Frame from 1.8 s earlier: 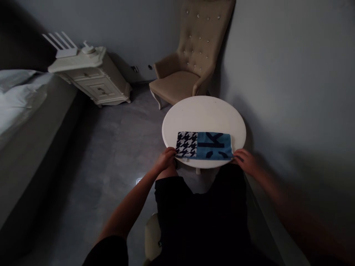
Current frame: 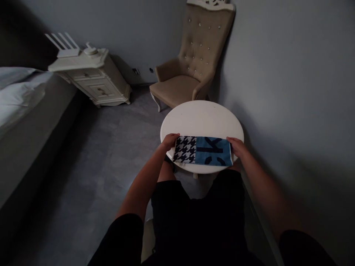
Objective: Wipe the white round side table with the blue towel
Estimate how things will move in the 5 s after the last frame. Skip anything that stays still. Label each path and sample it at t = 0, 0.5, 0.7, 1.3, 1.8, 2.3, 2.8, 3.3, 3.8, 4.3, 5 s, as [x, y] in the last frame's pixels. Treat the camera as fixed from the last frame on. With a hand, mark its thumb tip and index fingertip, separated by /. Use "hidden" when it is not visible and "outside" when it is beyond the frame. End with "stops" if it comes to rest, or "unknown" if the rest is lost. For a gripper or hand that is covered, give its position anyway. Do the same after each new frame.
blue towel with houndstooth pattern: [202, 151] [202, 149] [202, 148] [201, 147] [206, 136] [206, 139] [207, 138] [202, 143] stops
left hand: [182, 133]/[179, 137] [182, 135]/[177, 131] [184, 135]/[179, 132] [184, 131]/[180, 130] [174, 131]/[172, 123] [165, 126]/[166, 120] [167, 111]/[164, 114] [178, 146]/[180, 141] [177, 151]/[181, 150] [176, 152]/[181, 151] [178, 156]/[183, 155]
right hand: [224, 137]/[226, 140] [224, 138]/[227, 137] [223, 141]/[226, 136] [222, 136]/[225, 135] [235, 142]/[237, 132] [243, 138]/[245, 132] [249, 124]/[249, 124] [222, 147]/[223, 140] [225, 156]/[219, 151] [228, 157]/[221, 152] [225, 157]/[220, 155]

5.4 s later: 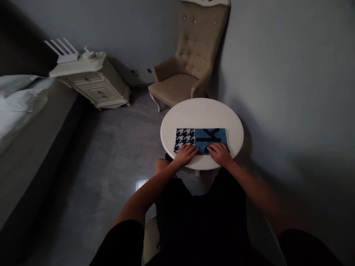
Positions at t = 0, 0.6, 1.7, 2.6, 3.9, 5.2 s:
left hand: [193, 154]/[199, 151] [195, 156]/[199, 155] [196, 149]/[196, 141] [193, 138]/[190, 130] [198, 139]/[198, 133] [187, 145]/[186, 136]
right hand: [210, 152]/[205, 149] [210, 155]/[206, 154] [211, 150]/[211, 145] [203, 139]/[207, 131] [201, 138]/[201, 133] [212, 145]/[214, 136]

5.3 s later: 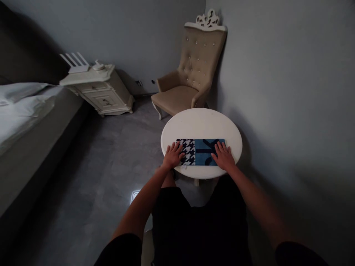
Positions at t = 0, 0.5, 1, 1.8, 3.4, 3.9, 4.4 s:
blue towel with houndstooth pattern: [201, 151] [214, 149] [226, 141] [193, 114] [227, 133] [202, 113] [175, 122]
left hand: [182, 153]/[182, 145] [170, 169]/[170, 168] [166, 168]/[164, 173] [159, 166]/[161, 166] [168, 168]/[168, 172] [164, 165]/[166, 167] [162, 166]/[164, 169]
right hand: [212, 153]/[215, 145] [208, 154]/[210, 145] [218, 141]/[223, 135] [184, 113]/[189, 108] [221, 134]/[226, 129] [193, 112]/[199, 108] [164, 124]/[168, 118]

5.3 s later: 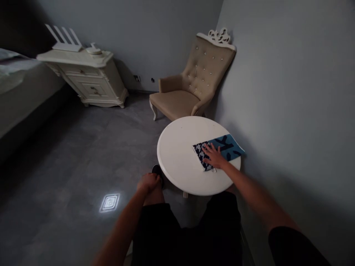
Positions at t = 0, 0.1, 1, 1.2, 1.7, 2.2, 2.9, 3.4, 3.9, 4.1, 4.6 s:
blue towel with houndstooth pattern: [218, 152] [214, 153] [213, 156] [210, 162] [203, 177] [205, 178] [210, 179] [216, 172] [205, 175] stops
left hand: [159, 175]/[157, 181] [159, 175]/[157, 180] [161, 175]/[158, 180] [161, 175]/[159, 180] [168, 188]/[174, 181] [179, 187]/[192, 181] [191, 189]/[197, 181] [204, 165]/[203, 163] [187, 183]/[193, 182] [181, 182]/[192, 183] [184, 182]/[195, 184]
right hand: [202, 159]/[202, 147] [192, 161]/[195, 149] [191, 171]/[193, 157] [188, 195]/[188, 177] [204, 211]/[192, 207] [216, 203]/[217, 187] [219, 200]/[216, 191] [221, 189]/[219, 184] [212, 197]/[207, 192] [210, 200]/[206, 194] [209, 190]/[204, 189]

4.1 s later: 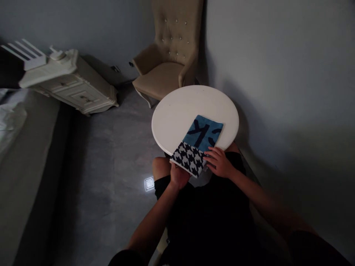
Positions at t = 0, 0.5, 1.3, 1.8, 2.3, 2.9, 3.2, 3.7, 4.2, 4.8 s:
blue towel with houndstooth pattern: [198, 144] [199, 143] [198, 140] [198, 140] [198, 140] [199, 140] [199, 143] [202, 135] [203, 133] [202, 131]
left hand: [175, 156]/[189, 154] [177, 155]/[191, 154] [187, 155]/[191, 153] [189, 160]/[192, 158] [184, 162]/[192, 166] [178, 161]/[178, 149] [181, 165]/[185, 160] [187, 128]/[185, 129] [194, 123]/[190, 129] [189, 122]/[188, 123]
right hand: [208, 163]/[202, 159] [202, 155]/[200, 155] [197, 155]/[194, 148] [199, 158]/[196, 158] [203, 162]/[195, 159] [207, 160]/[201, 156] [210, 167]/[203, 165] [216, 138]/[215, 138] [216, 125]/[214, 128] [214, 120]/[214, 123]

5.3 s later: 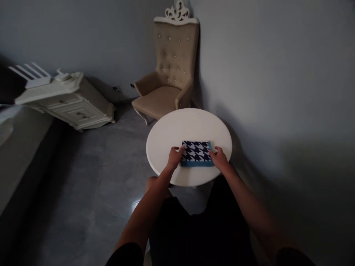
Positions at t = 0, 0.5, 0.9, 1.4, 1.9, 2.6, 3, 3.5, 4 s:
blue towel with houndstooth pattern: [197, 154] [197, 154] [197, 154] [196, 155] [196, 156] [197, 155] [216, 146] [206, 115] [166, 118]
left hand: [183, 144]/[180, 148] [184, 149]/[182, 150] [188, 150]/[190, 143] [194, 154]/[191, 145] [176, 156]/[173, 146] [157, 180]/[156, 170] [157, 185]/[161, 182] [153, 183]/[158, 179] [154, 180]/[158, 178]
right hand: [209, 150]/[213, 147] [210, 150]/[212, 145] [207, 148]/[205, 140] [197, 153]/[197, 144] [200, 151]/[200, 142] [184, 156]/[188, 145] [205, 148]/[209, 139] [196, 113]/[202, 109] [155, 119]/[159, 114]

